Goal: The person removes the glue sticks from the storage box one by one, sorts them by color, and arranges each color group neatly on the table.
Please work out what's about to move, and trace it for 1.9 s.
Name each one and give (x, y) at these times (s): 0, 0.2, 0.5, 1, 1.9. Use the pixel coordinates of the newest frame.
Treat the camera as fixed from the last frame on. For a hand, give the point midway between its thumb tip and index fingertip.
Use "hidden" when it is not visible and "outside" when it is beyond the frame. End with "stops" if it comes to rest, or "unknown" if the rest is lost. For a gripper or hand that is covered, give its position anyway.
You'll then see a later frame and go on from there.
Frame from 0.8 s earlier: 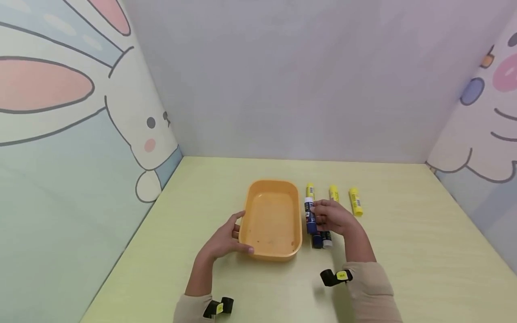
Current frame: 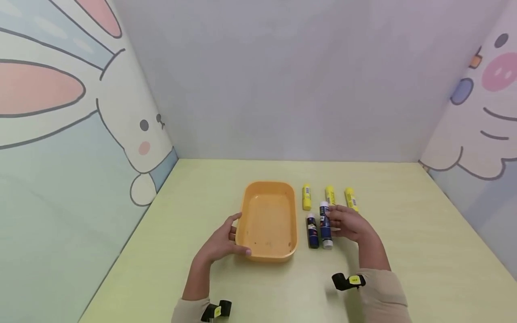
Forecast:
dark blue glue stick with white end: (325, 220) (330, 220) (335, 221) (349, 226) (358, 234)
right hand: (329, 213) (334, 213) (340, 213) (353, 219) (362, 228)

